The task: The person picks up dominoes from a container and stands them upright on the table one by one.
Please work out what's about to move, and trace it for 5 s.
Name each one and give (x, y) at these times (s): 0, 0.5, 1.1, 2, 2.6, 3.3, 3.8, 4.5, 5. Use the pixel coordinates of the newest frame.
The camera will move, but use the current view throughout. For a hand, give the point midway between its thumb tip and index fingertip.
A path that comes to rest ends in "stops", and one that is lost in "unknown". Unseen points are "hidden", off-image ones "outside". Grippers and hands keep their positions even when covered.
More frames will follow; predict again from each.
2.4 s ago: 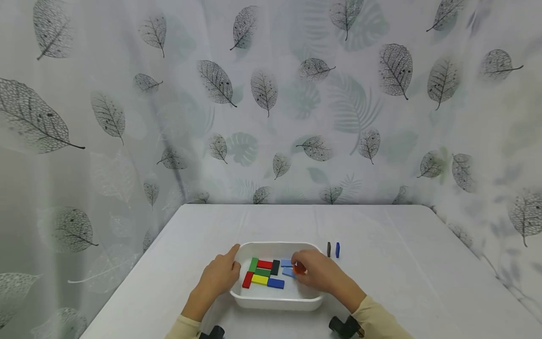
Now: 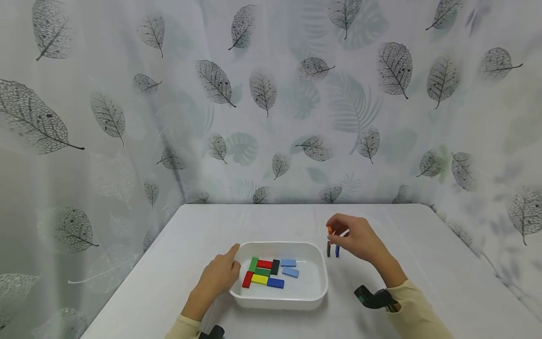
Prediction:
orange domino: (329, 232) (337, 230) (345, 232) (347, 239) (348, 242) (349, 248) stops
right hand: (331, 234) (339, 232) (345, 232) (347, 238) (349, 242) (350, 247) (350, 248) (350, 247) (348, 228)

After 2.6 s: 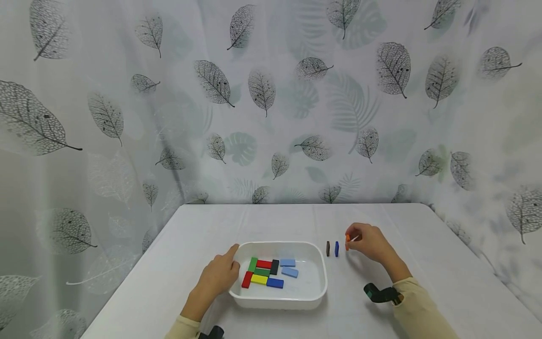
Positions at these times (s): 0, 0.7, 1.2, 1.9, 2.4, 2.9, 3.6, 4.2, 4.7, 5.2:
right hand: (348, 241) (349, 246) (349, 248) (349, 247) (347, 228) (326, 227) (298, 250) (289, 271) (292, 279) (293, 281)

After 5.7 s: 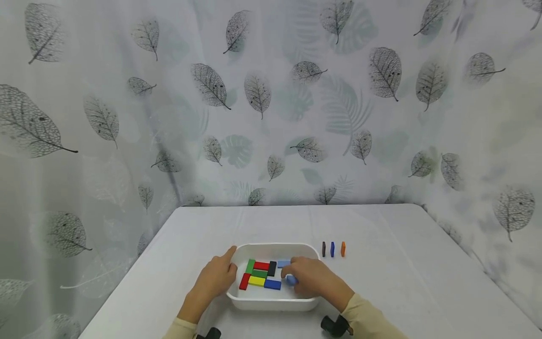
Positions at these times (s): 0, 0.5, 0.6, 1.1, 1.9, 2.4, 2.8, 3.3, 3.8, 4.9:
light blue domino: (291, 280) (292, 278) (292, 279) (291, 276) (290, 274) (289, 272) (289, 271) stops
right hand: (291, 286) (291, 285) (291, 284) (288, 282) (287, 277) (288, 277) (288, 274) stops

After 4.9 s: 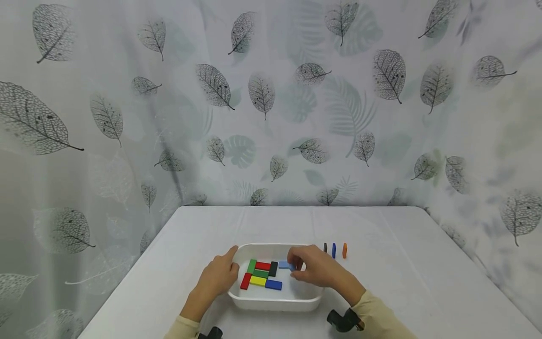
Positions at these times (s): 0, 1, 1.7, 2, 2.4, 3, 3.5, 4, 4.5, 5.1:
light blue domino: (293, 268) (301, 257) (314, 246) (320, 241) (327, 236) (338, 234) (344, 233) (349, 234) stops
right hand: (291, 271) (300, 259) (314, 247) (321, 242) (328, 238) (338, 234) (345, 233) (350, 234) stops

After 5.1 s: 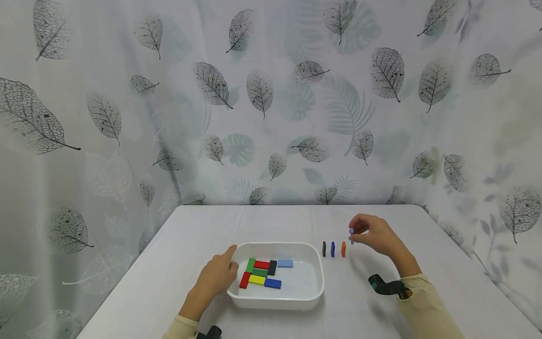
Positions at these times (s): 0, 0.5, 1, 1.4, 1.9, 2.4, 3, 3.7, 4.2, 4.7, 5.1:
light blue domino: (351, 234) (353, 238) (354, 242) (354, 245) (353, 248) stops
right hand: (352, 234) (354, 238) (355, 242) (355, 245) (355, 247) (356, 249) (355, 239) (330, 231) (313, 242) (281, 261) (271, 273)

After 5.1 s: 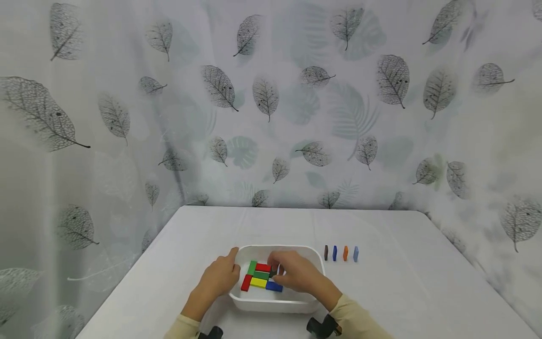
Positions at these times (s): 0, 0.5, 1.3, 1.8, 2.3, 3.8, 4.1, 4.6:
right hand: (273, 274) (274, 285) (274, 287) (272, 285) (273, 285) stops

